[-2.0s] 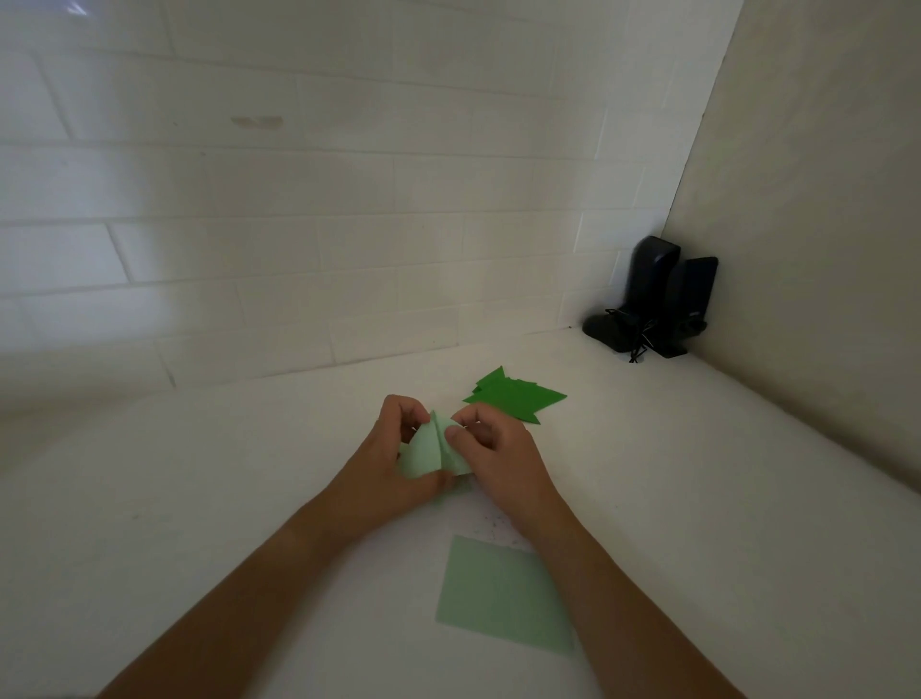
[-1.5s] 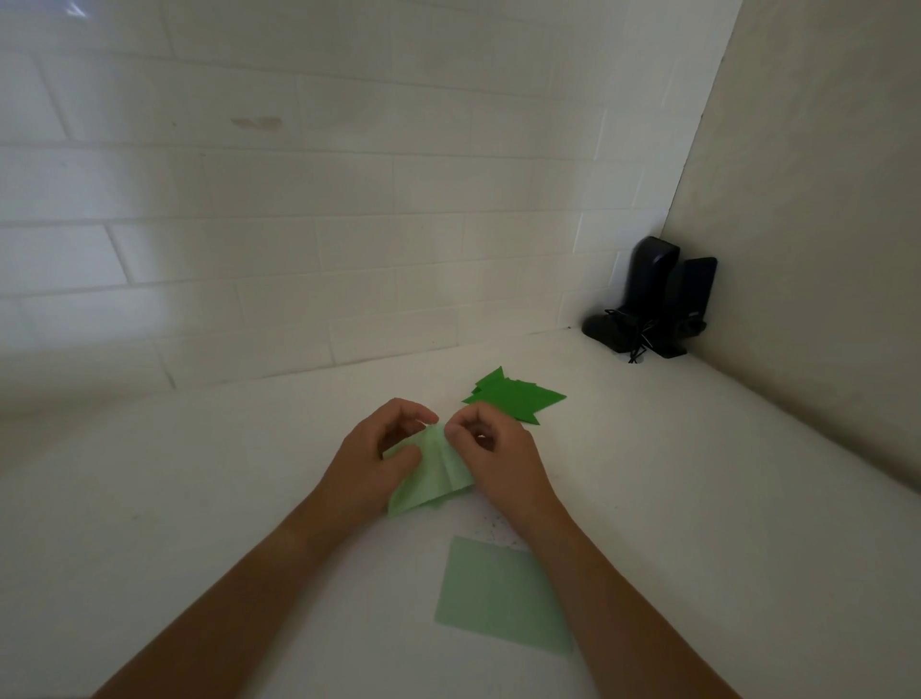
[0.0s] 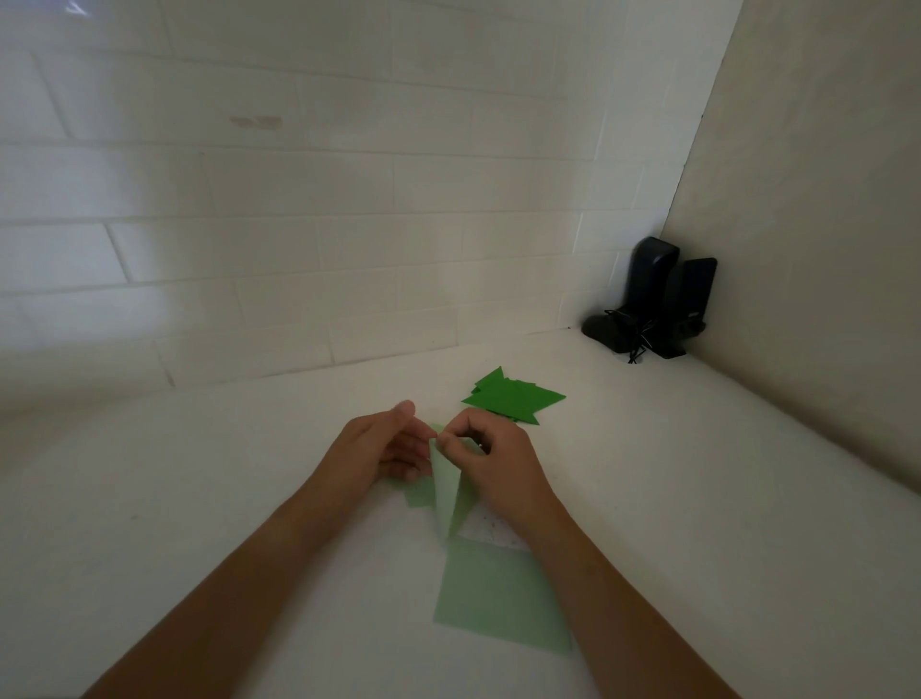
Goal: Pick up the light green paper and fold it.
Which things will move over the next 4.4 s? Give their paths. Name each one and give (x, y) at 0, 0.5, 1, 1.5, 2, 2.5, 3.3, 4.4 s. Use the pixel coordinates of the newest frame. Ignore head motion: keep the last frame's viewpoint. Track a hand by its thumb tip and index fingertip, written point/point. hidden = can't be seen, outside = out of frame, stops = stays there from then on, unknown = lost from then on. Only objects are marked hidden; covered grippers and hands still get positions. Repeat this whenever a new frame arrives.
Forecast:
light green paper sheet: (449, 487) (449, 490) (436, 480) (448, 484) (452, 462) (452, 463) (444, 460) (441, 448)
left hand: (412, 410)/(434, 442) (417, 444)/(424, 451) (409, 438)/(418, 436) (415, 443)/(422, 436) (413, 433)/(425, 429) (420, 429)/(425, 437) (417, 438)/(419, 449) (411, 439)/(422, 426)
right hand: (441, 440)/(448, 450) (434, 437)/(438, 444) (432, 441)/(420, 437) (444, 427)/(426, 441) (443, 432)/(440, 434) (433, 433)/(440, 443) (444, 425)/(447, 443) (454, 428)/(458, 414)

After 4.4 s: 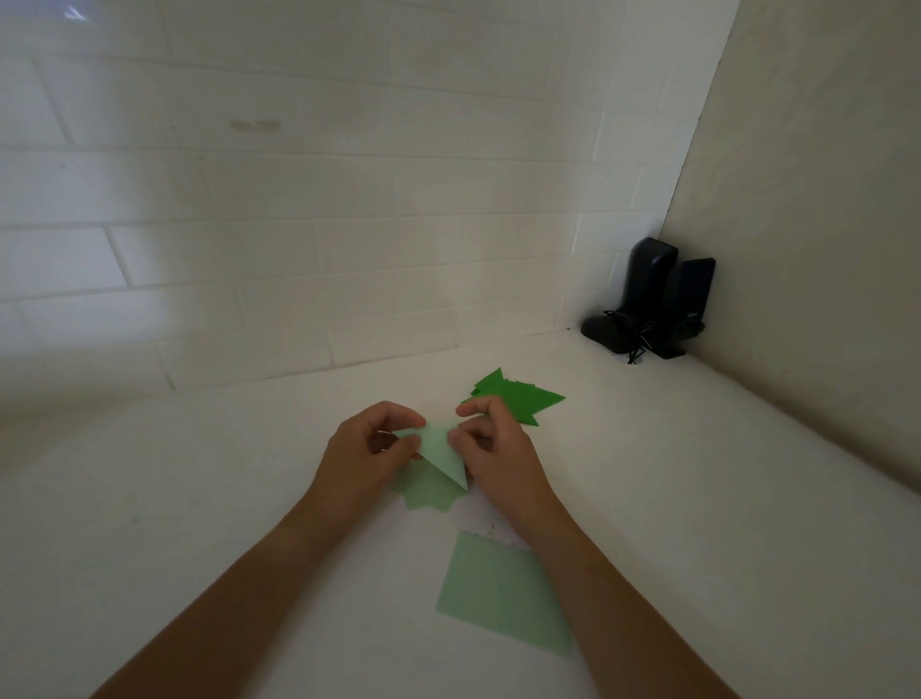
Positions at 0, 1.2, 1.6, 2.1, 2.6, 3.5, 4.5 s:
light green paper sheet: (440, 450) (436, 472) (435, 439) (430, 435) (432, 437) (428, 461) (429, 462)
left hand: (411, 441)/(421, 428) (427, 447)/(426, 447) (412, 432)/(416, 418) (417, 437)/(416, 442) (433, 460)/(426, 446) (425, 440)/(430, 446) (422, 440)/(423, 439)
right hand: (453, 430)/(458, 415) (449, 435)/(441, 431) (439, 433)/(447, 441) (442, 430)/(444, 442) (445, 428)/(453, 422) (447, 436)/(447, 445) (437, 441)/(437, 447)

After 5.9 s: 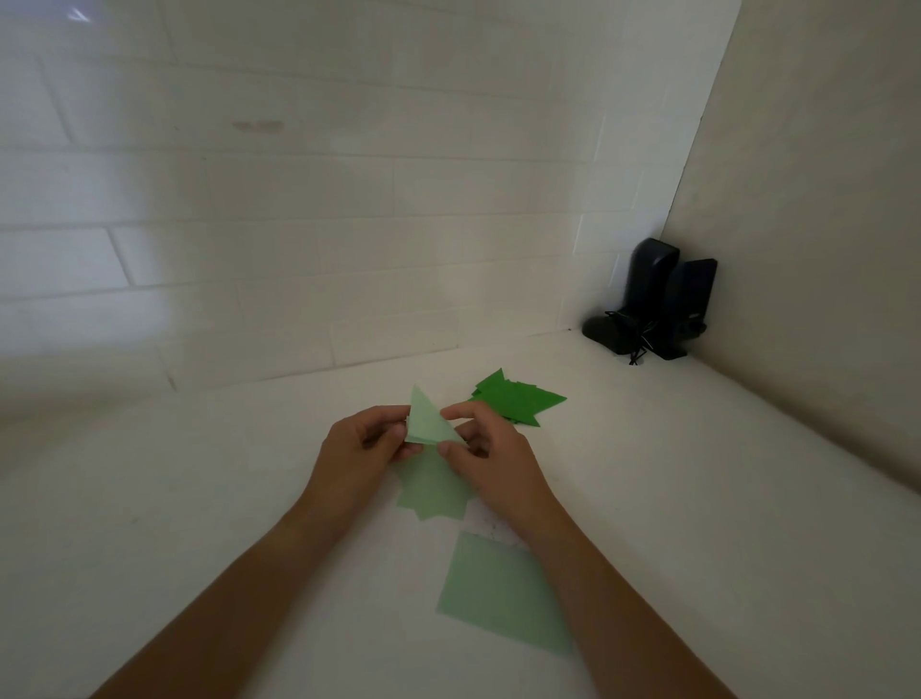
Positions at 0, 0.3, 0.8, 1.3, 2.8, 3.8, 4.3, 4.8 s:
left hand: (398, 432)/(416, 415) (403, 436)/(407, 421) (426, 447)/(421, 434) (424, 444)/(424, 439) (428, 454)/(425, 447) (421, 455)/(423, 452) (415, 458)/(420, 447) (416, 444)/(412, 440)
right hand: (443, 443)/(442, 417) (450, 432)/(444, 423) (426, 442)/(440, 438) (444, 445)/(446, 444) (434, 447)/(439, 443) (467, 408)/(443, 437) (442, 436)/(446, 449) (447, 434)/(450, 445)

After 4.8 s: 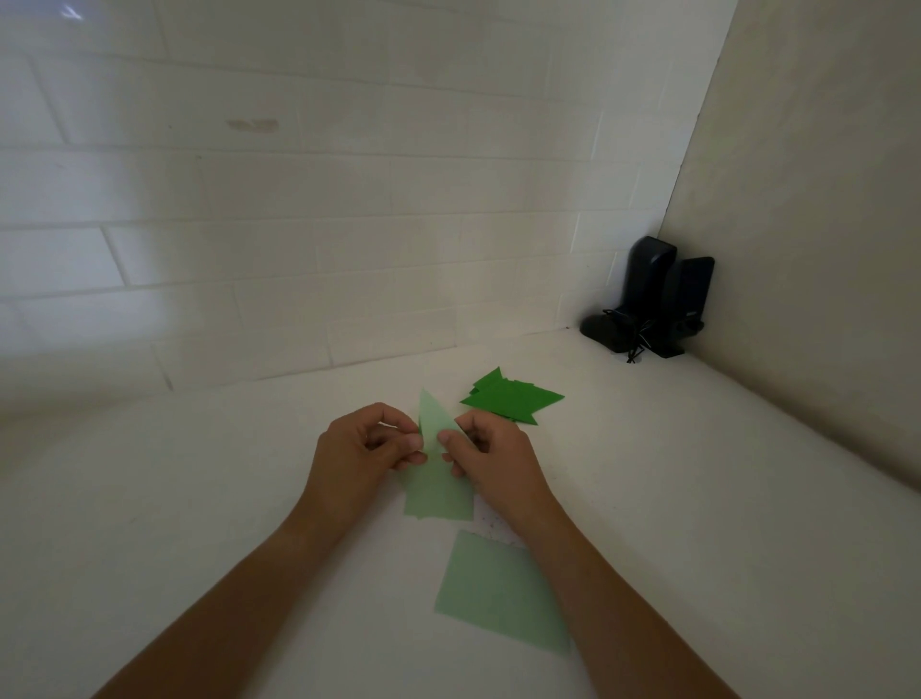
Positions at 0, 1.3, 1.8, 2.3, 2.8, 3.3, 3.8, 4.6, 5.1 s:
light green paper sheet: (436, 428) (452, 447) (432, 428) (428, 422) (420, 418) (412, 412) (420, 416) (441, 438) (427, 463)
left hand: (413, 443)/(409, 438) (433, 456)/(433, 445) (415, 439)/(416, 429) (408, 435)/(407, 426) (401, 430)/(402, 420) (391, 427)/(391, 417) (399, 428)/(399, 417) (423, 446)/(423, 442) (423, 437)/(424, 438)
right hand: (444, 433)/(447, 444) (451, 421)/(460, 442) (449, 426)/(452, 442) (449, 429)/(451, 442) (452, 433)/(449, 441) (453, 434)/(450, 434) (459, 418)/(449, 439) (448, 427)/(451, 446) (429, 443)/(440, 463)

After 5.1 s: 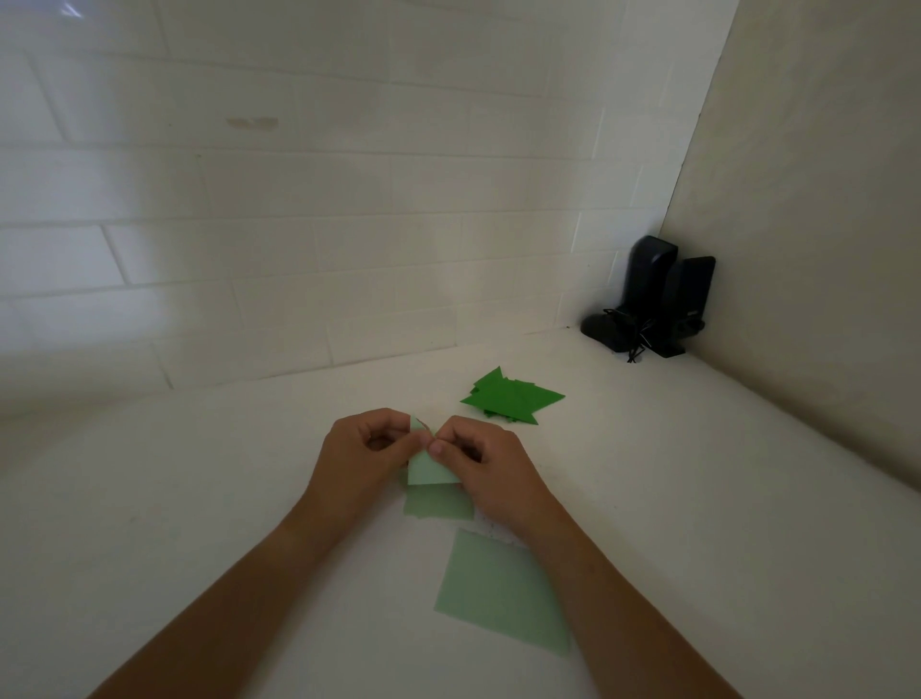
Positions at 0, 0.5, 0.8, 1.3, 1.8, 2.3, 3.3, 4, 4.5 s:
left hand: (423, 437)/(424, 438) (402, 423)/(419, 440) (398, 419)/(416, 433) (427, 441)/(429, 445) (417, 435)/(418, 442) (417, 442)/(423, 450) (420, 446)/(425, 449) (421, 446)/(426, 451) (416, 441)/(422, 445)
right hand: (429, 442)/(441, 463) (427, 446)/(432, 464) (436, 432)/(438, 450) (439, 437)/(437, 444) stops

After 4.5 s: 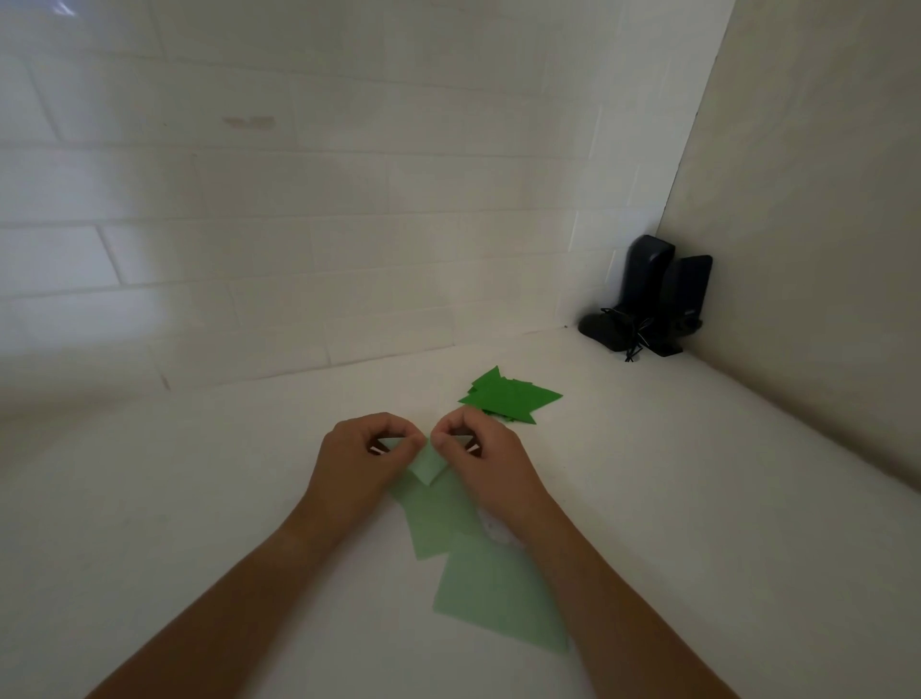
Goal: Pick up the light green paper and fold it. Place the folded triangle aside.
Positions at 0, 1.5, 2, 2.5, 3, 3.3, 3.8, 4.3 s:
light green paper sheet: (427, 460) (423, 458) (420, 486) (417, 485) (420, 459) (410, 448) (491, 395) (508, 395)
left hand: (413, 440)/(420, 445) (418, 439)/(422, 430) (420, 436)/(424, 443) (417, 438)/(421, 447) (420, 432)/(419, 445) (411, 423)/(405, 434) (407, 441)/(419, 429) (378, 454)/(413, 429)
right hand: (438, 435)/(438, 440) (436, 434)/(444, 422) (431, 443)/(430, 452) (430, 446)/(427, 457) (437, 436)/(438, 447) (435, 443)/(434, 449) (505, 414)/(506, 409) (407, 468)/(413, 440)

